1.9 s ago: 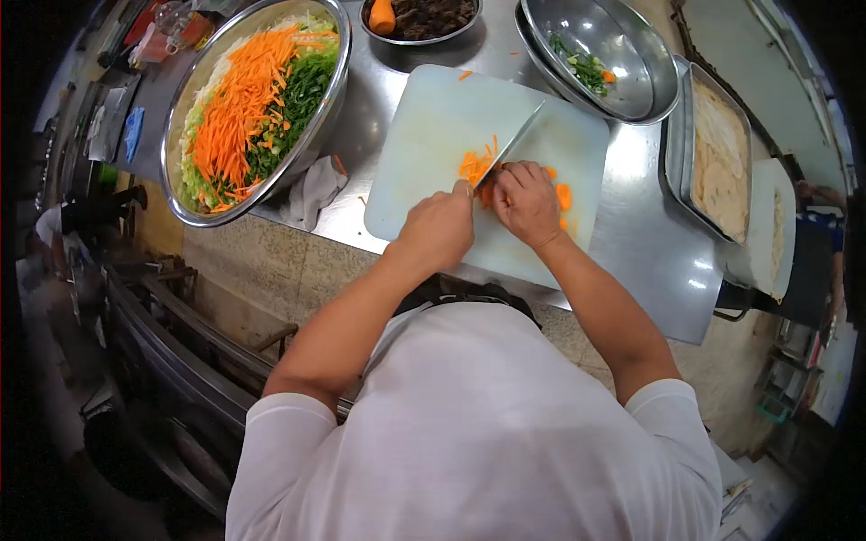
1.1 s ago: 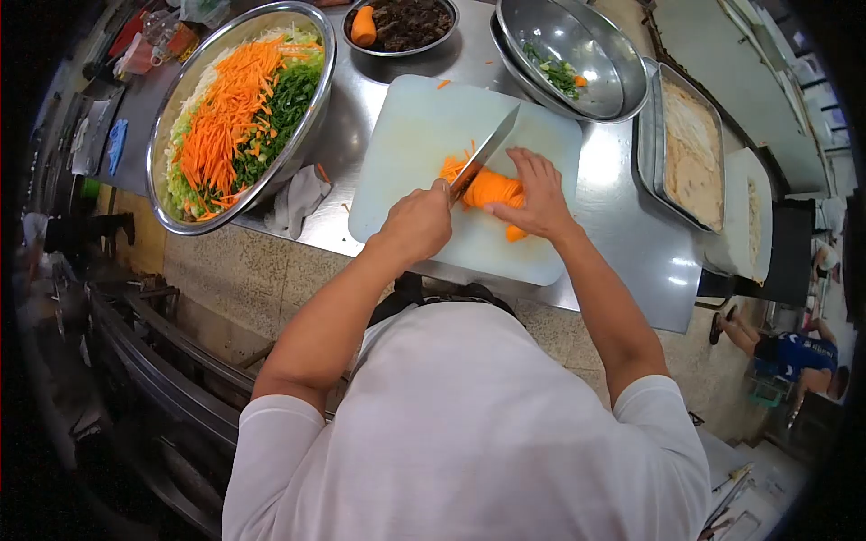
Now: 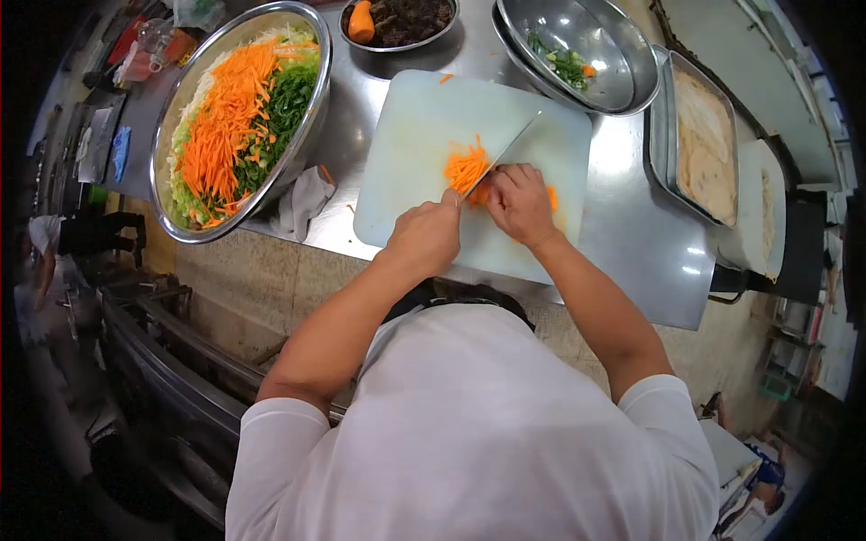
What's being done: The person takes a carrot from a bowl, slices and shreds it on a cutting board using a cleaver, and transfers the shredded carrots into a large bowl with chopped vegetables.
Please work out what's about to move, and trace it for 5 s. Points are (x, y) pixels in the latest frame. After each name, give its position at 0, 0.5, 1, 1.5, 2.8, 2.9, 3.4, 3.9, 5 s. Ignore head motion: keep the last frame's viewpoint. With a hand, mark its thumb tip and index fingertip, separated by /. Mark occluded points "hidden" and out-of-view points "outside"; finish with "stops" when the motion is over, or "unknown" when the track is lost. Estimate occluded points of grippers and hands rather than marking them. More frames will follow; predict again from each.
steel cleaver with wooden handle: (499, 157) (499, 160) (503, 158) (502, 161) (507, 160) (502, 165) (501, 165) (513, 166) (519, 165)
sliced and shredded carrot: (476, 177) (476, 176) (476, 177) (475, 177) (481, 180) (480, 179) (497, 193) (487, 183) (488, 181)
left hand: (443, 217)/(441, 208) (446, 223)/(443, 214) (440, 227)/(443, 210) (446, 222)/(443, 214) (452, 223)/(452, 213) (455, 226)/(453, 218) (460, 213)/(449, 210) (457, 223)/(452, 217) (461, 227)/(460, 216)
right hand: (493, 186)/(494, 178) (493, 189)/(494, 180) (497, 188)/(498, 179) (496, 187)/(500, 180) (507, 198)/(505, 183) (507, 197)/(504, 182) (502, 209)/(519, 169) (512, 206)/(504, 185) (513, 207)/(507, 189)

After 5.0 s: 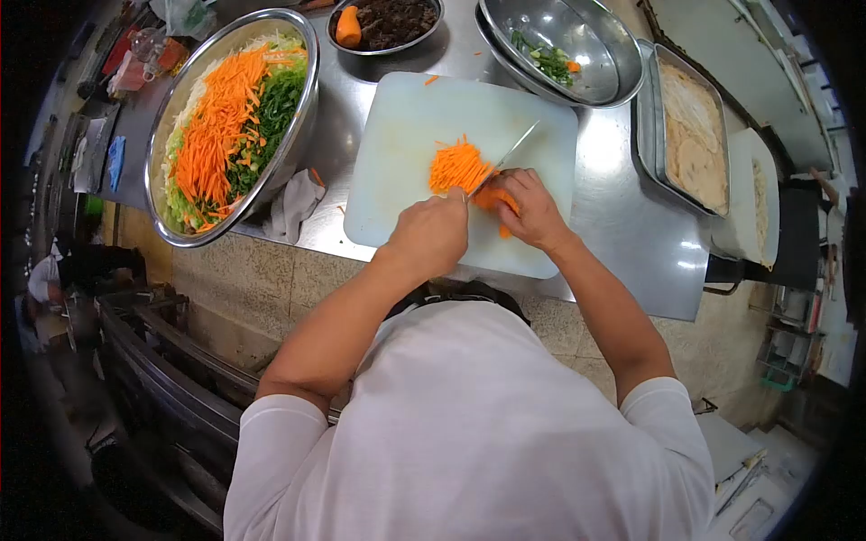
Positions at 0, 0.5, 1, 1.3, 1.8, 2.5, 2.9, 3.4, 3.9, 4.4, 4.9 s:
steel cleaver with wooden handle: (503, 160) (507, 161) (510, 163) (510, 167) (507, 167) (521, 170) (523, 168) (514, 167) (516, 167) (528, 173) (532, 177)
left hand: (448, 223)/(447, 212) (450, 221)/(449, 211) (457, 221)/(450, 213) (455, 228)/(454, 215) (458, 219)/(448, 215) (462, 233)/(463, 220) (463, 228)/(462, 220) (467, 215)/(460, 209) (468, 214)/(460, 209) (462, 223)/(463, 212) (469, 226)/(470, 217)
right hand: (500, 202)/(494, 185) (503, 201)/(497, 185) (501, 203)/(500, 187) (502, 205)/(501, 192) (508, 222)/(523, 176) (516, 210)/(511, 188) (516, 212)/(513, 190) (538, 170)/(537, 153) (529, 209)/(525, 198) (523, 203)/(515, 191) (523, 208)/(517, 197)

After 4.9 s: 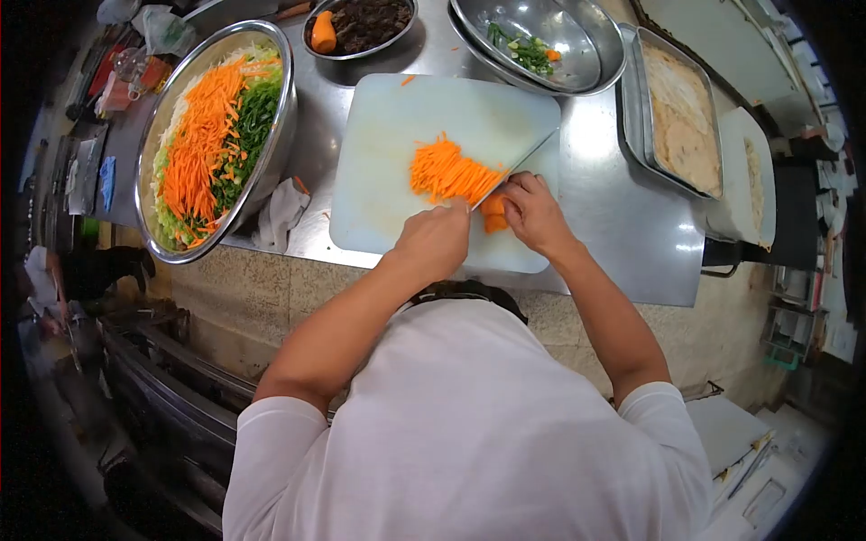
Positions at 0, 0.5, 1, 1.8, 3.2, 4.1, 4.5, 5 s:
steel cleaver with wooden handle: (513, 170) (515, 177) (518, 178) (501, 177) (514, 179) (505, 176) (500, 179) (513, 189)
left hand: (451, 225)/(452, 215) (454, 229)/(454, 221) (460, 232)/(456, 224) (440, 232)/(437, 220) (450, 231)/(450, 220) (449, 221)/(443, 212) (443, 236)/(435, 227) (449, 243)/(451, 234)

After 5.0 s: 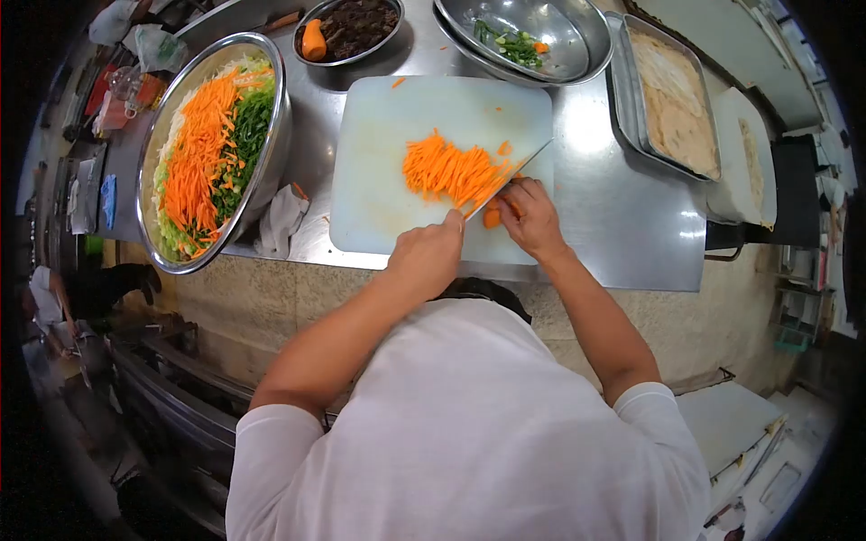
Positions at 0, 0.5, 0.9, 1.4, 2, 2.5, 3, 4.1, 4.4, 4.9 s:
steel cleaver with wooden handle: (507, 181) (506, 184) (497, 176) (484, 180) stops
left hand: (446, 239)/(448, 229) (445, 241)/(445, 232) (442, 229)/(437, 220) (437, 227)/(428, 222) stops
right hand: (504, 203)/(503, 192) (505, 201)/(504, 191) (506, 203)/(504, 194) (523, 194)/(520, 171) (511, 215)/(517, 198) (497, 214)/(506, 181) (493, 206)/(497, 176) (499, 194)/(501, 181) (499, 201)/(490, 188) (490, 205)/(492, 182)

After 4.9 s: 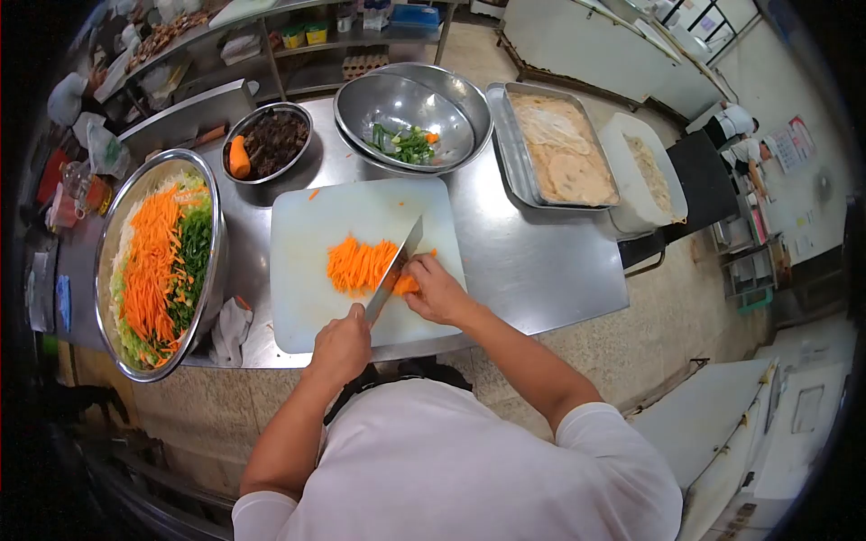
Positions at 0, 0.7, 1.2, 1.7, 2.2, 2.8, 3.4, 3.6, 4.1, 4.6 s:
steel cleaver with wooden handle: (396, 268) (393, 270) (404, 272) (409, 264) (408, 265) (407, 274) (410, 280) (410, 283) (409, 286) (407, 291)
left hand: (366, 325)/(356, 321) (364, 321)/(356, 319) (363, 335)/(361, 327) (371, 323)/(366, 318) (366, 329)/(366, 320) (364, 339)/(364, 329) (365, 339)/(363, 331) (366, 345)/(365, 338) stops
right hand: (408, 290)/(405, 270) (427, 290)/(422, 280) (413, 288)/(407, 280) (413, 288)/(407, 279) (414, 288)/(409, 280) (414, 286)/(413, 280) (417, 287)/(414, 280) stops

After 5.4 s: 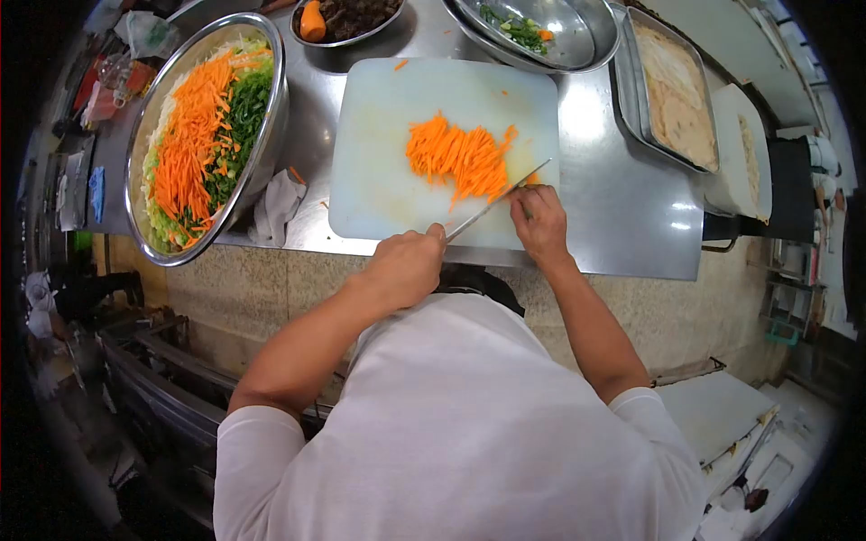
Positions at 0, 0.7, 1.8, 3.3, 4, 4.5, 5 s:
steel cleaver with wooden handle: (498, 200) (488, 193) (492, 163) (374, 146) (406, 112) (373, 163) (484, 160)
sliced and shredded carrot: (460, 158) (460, 156) (460, 156) (454, 155) (461, 157) (456, 160) (484, 142)
left hand: (438, 243)/(427, 242) (433, 243)/(421, 242) (412, 214)/(406, 204) (333, 194)/(327, 205) (357, 164)/(358, 159) (357, 208)/(360, 214) (467, 208)/(459, 216)
right hand: (516, 199)/(518, 193) (530, 175)/(530, 164) (580, 145)/(580, 134) (450, 189)/(484, 116) (488, 200)/(534, 150) (425, 177)/(480, 117) (459, 154)/(488, 119)

